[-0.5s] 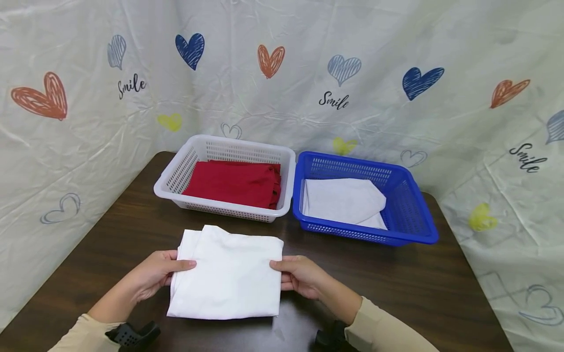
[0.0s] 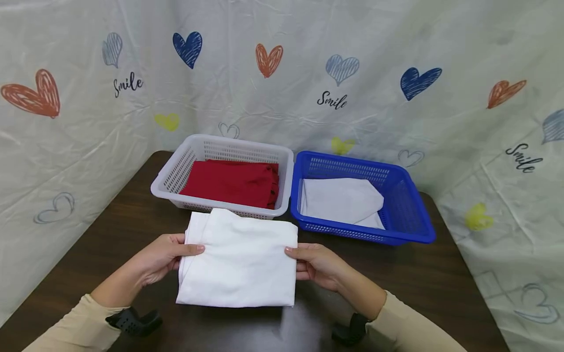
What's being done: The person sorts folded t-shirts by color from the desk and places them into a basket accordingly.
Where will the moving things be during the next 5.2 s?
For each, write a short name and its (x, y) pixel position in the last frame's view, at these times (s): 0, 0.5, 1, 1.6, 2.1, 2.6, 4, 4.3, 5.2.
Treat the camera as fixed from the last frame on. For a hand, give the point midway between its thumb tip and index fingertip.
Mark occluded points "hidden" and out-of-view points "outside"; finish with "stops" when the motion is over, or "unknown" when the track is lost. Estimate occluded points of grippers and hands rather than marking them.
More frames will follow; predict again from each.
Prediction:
folded white t-shirt: (239, 260) (251, 249) (263, 234) (275, 220) (288, 209) (296, 201) (319, 180) (323, 178) (337, 175)
left hand: (212, 247) (222, 232) (234, 216) (246, 201) (261, 190) (268, 182) (293, 164) (298, 163) (313, 161)
right hand: (289, 252) (301, 241) (313, 228) (326, 215) (339, 205) (345, 197) (367, 177) (370, 175) (384, 172)

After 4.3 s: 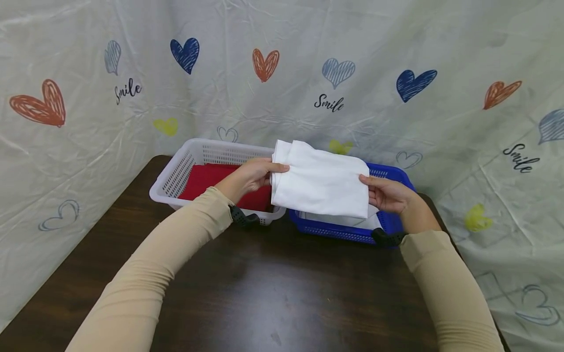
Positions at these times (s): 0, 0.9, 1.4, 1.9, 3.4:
folded white t-shirt: (321, 181) (335, 177) (343, 178) (349, 179) hidden
left hand: (296, 166) (311, 164) (319, 164) (326, 167) unknown
right hand: (367, 178) (381, 174) (387, 174) (392, 174) unknown

